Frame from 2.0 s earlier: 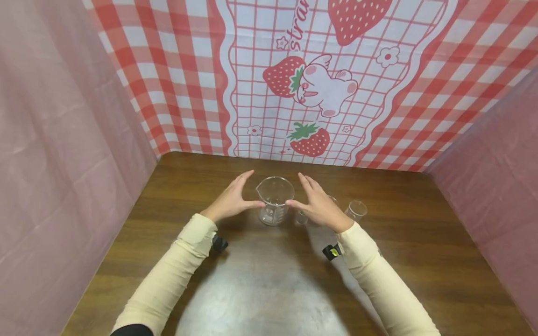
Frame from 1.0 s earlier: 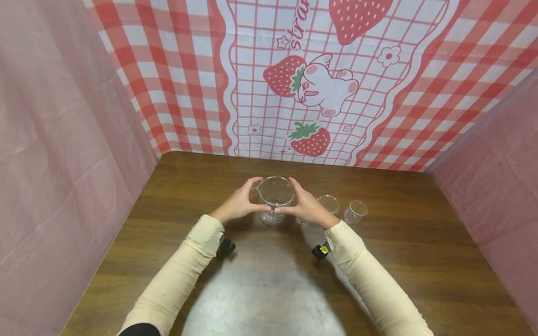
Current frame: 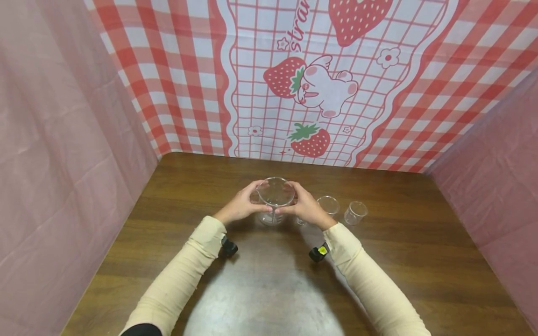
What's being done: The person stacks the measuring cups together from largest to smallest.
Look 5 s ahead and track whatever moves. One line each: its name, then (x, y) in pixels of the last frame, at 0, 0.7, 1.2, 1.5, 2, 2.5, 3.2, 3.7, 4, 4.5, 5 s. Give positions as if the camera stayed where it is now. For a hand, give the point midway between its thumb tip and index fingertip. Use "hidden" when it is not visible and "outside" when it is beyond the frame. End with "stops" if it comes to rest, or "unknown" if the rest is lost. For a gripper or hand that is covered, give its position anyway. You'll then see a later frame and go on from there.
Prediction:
large clear glass beaker: (274, 200) (274, 198) (275, 198) (276, 201) (279, 209) (282, 220) (283, 229) (284, 232) stops
left hand: (275, 195) (275, 193) (275, 193) (277, 195) (280, 203) (283, 215) (284, 224) (284, 227) stops
right hand: (285, 196) (284, 195) (285, 195) (287, 197) (291, 206) (294, 217) (294, 227) (295, 230) stops

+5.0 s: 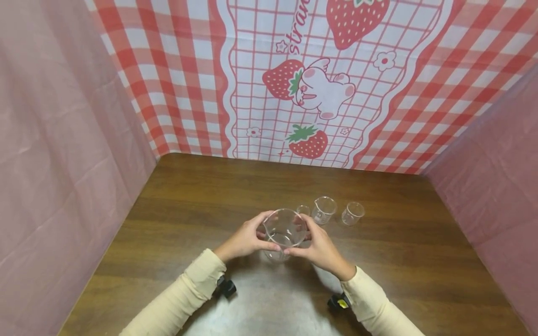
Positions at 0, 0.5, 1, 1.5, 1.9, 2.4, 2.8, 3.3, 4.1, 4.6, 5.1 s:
right hand: (294, 232) (296, 233) (298, 231) (303, 222) (308, 213) (318, 202) (321, 199) (323, 197) (327, 199) stops

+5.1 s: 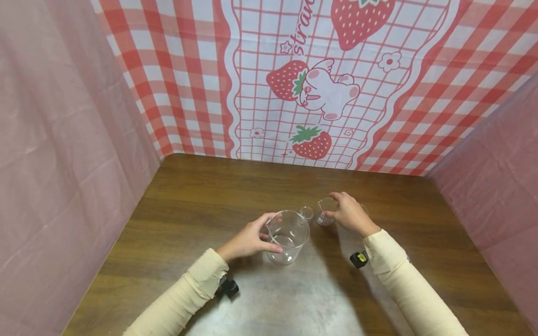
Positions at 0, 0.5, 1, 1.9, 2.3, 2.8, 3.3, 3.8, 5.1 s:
medium clear glass beaker: (327, 211) (328, 211) (327, 211) (328, 211) (328, 210) (330, 206) (332, 199) (329, 194) (321, 194)
right hand: (330, 203) (330, 205) (331, 206) (332, 206) (333, 205) (333, 202) (335, 194) (332, 189) (322, 189)

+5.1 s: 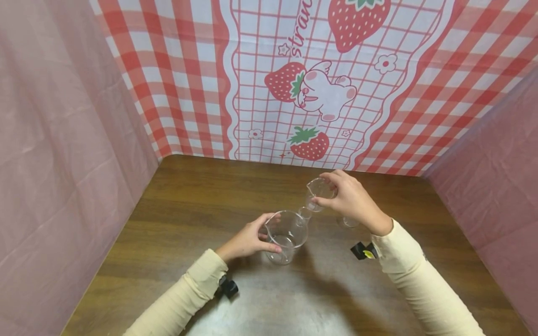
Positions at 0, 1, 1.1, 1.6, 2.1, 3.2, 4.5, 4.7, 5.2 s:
medium clear glass beaker: (319, 194) (313, 197) (312, 199) (307, 202) (300, 208) (290, 221) (284, 229) stops
right hand: (320, 189) (314, 192) (313, 192) (308, 198) (300, 205) (290, 218) (284, 227) stops

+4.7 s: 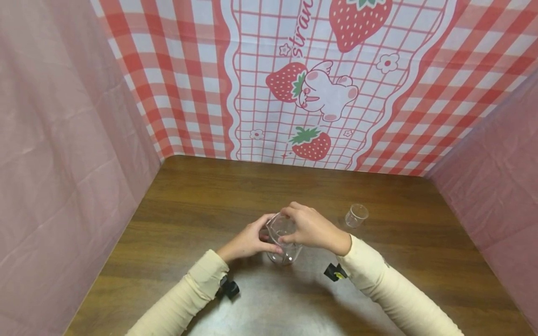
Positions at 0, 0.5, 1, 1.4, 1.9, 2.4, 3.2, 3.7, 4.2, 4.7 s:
medium clear glass beaker: (284, 231) (284, 232) (283, 235) (282, 236) (281, 238) (281, 240) stops

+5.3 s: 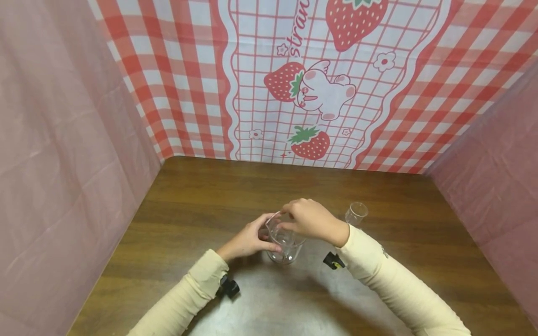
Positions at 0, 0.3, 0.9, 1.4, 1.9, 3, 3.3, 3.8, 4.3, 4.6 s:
right hand: (284, 221) (287, 217) (298, 210) (307, 206) (314, 202) (328, 197) (331, 196) (336, 197) (342, 195) (345, 195)

